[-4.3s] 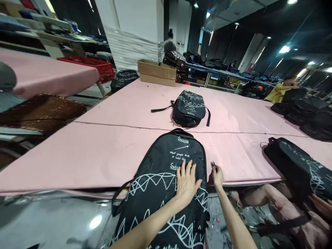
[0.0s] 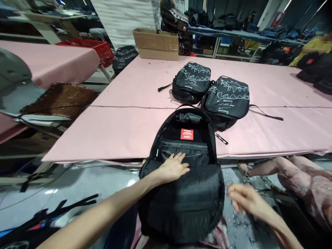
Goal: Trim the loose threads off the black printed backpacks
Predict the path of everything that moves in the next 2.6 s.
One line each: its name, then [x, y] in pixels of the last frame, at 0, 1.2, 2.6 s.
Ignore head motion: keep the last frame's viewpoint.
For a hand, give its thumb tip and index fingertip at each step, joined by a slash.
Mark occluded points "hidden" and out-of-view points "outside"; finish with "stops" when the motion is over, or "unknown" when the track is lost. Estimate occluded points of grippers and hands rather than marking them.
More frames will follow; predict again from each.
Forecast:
left hand: [189, 170]/[189, 166] [166, 162]/[171, 154] [178, 157]/[177, 158]
right hand: [224, 194]/[225, 201] [183, 149]/[186, 147] [222, 140]/[221, 141]

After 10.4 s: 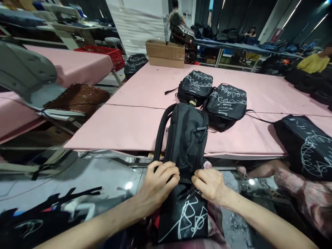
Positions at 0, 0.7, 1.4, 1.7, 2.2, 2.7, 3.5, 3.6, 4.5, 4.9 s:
black printed backpack: [186, 169] [181, 169] [180, 164] [179, 164] [183, 169] [186, 166] [172, 172] [171, 171] [165, 169] [158, 170]
small black thread snips: [198, 191] [187, 194] [182, 197] [184, 196] [193, 187] [200, 182] [177, 204] [181, 202] [170, 138] [200, 124]
left hand: [177, 178]/[179, 178] [176, 179]/[177, 178] [172, 184]/[176, 188] [173, 182]/[174, 186] [187, 160]/[187, 165] [183, 164]/[172, 187] [173, 185]/[161, 194] [174, 184]/[165, 193] [163, 169]/[167, 186] [142, 156]/[145, 162]
right hand: [198, 179]/[194, 182] [194, 181]/[188, 181] [187, 187]/[184, 185] [188, 184]/[185, 185] [195, 178]/[192, 183] [200, 177]/[194, 176] [179, 194]/[173, 188] [179, 186]/[173, 184] [169, 143]/[167, 130] [195, 130]/[196, 123]

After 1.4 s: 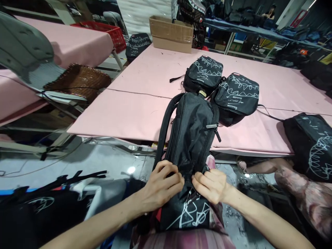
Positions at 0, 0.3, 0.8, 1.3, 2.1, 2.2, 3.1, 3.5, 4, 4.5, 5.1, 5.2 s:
black printed backpack: [189, 160] [189, 161] [192, 166] [197, 164] [181, 169] [181, 168] [175, 166] [166, 165] [152, 162] [197, 153] [199, 158] [198, 158]
small black thread snips: [191, 194] [193, 194] [203, 186] [210, 181] [187, 203] [191, 201] [180, 133] [215, 119] [191, 143] [211, 154] [206, 161] [205, 161]
left hand: [181, 182]/[185, 185] [183, 181]/[183, 183] [196, 157]/[196, 162] [196, 163]/[183, 186] [184, 184]/[169, 191] [185, 183]/[173, 190] [173, 166]/[176, 183] [150, 150]/[152, 156] unknown
right hand: [197, 185]/[193, 182] [197, 182]/[194, 182] [205, 177]/[201, 180] [210, 176]/[204, 174] [190, 193]/[182, 185] [188, 184]/[182, 181] [180, 138]/[177, 123] [209, 126]/[210, 118] [189, 139]/[184, 139] [219, 150]/[204, 145] [210, 164]/[204, 160] [208, 163]/[205, 164]

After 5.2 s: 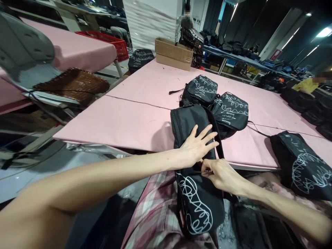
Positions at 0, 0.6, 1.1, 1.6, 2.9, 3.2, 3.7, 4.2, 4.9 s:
black printed backpack: [197, 169] [199, 169] [203, 166] [204, 165] [207, 164] [208, 164] [207, 166] [205, 167] [213, 172]
small black thread snips: [204, 172] [220, 186] [227, 210] hidden hidden hidden hidden [230, 166] [241, 201]
left hand: [203, 156]/[218, 144] [199, 198]/[196, 180] [202, 195]/[205, 196] [205, 197]/[204, 202] [209, 203]/[209, 207] [208, 203]/[209, 207] [206, 202]/[209, 206] [212, 176]/[209, 175] [209, 147]/[200, 156]
right hand: [207, 174]/[203, 175] [213, 191]/[210, 179] [225, 199]/[218, 200] [224, 201]/[218, 199] [218, 194]/[220, 198] [229, 191]/[223, 189] [219, 197]/[222, 201] [233, 170]/[231, 164] [228, 191]/[231, 182]

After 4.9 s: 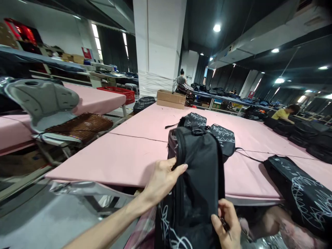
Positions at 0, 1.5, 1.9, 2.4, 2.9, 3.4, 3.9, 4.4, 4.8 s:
black printed backpack: [193, 190] [186, 157] [173, 154] [166, 154] [162, 155] [159, 156] [154, 160] [170, 145] [182, 141]
small black thread snips: [224, 223] [228, 144] [205, 129] [200, 129] [187, 139] [184, 140] [174, 144] [185, 141] [192, 140]
left hand: [185, 164]/[181, 173] [183, 156]/[183, 154] [188, 132]/[186, 126] [176, 126]/[174, 134] [174, 128]/[170, 136] [173, 128]/[168, 137] [161, 97]/[165, 111] [190, 110]/[185, 116] [186, 108]/[186, 106]
right hand: [211, 212]/[215, 203] [220, 140]/[221, 138] [200, 129]/[198, 127] [195, 131]/[195, 126] [190, 140]/[192, 140] [188, 140]/[190, 141] [179, 142]/[180, 143] [218, 132]/[215, 131] [208, 139]/[204, 138]

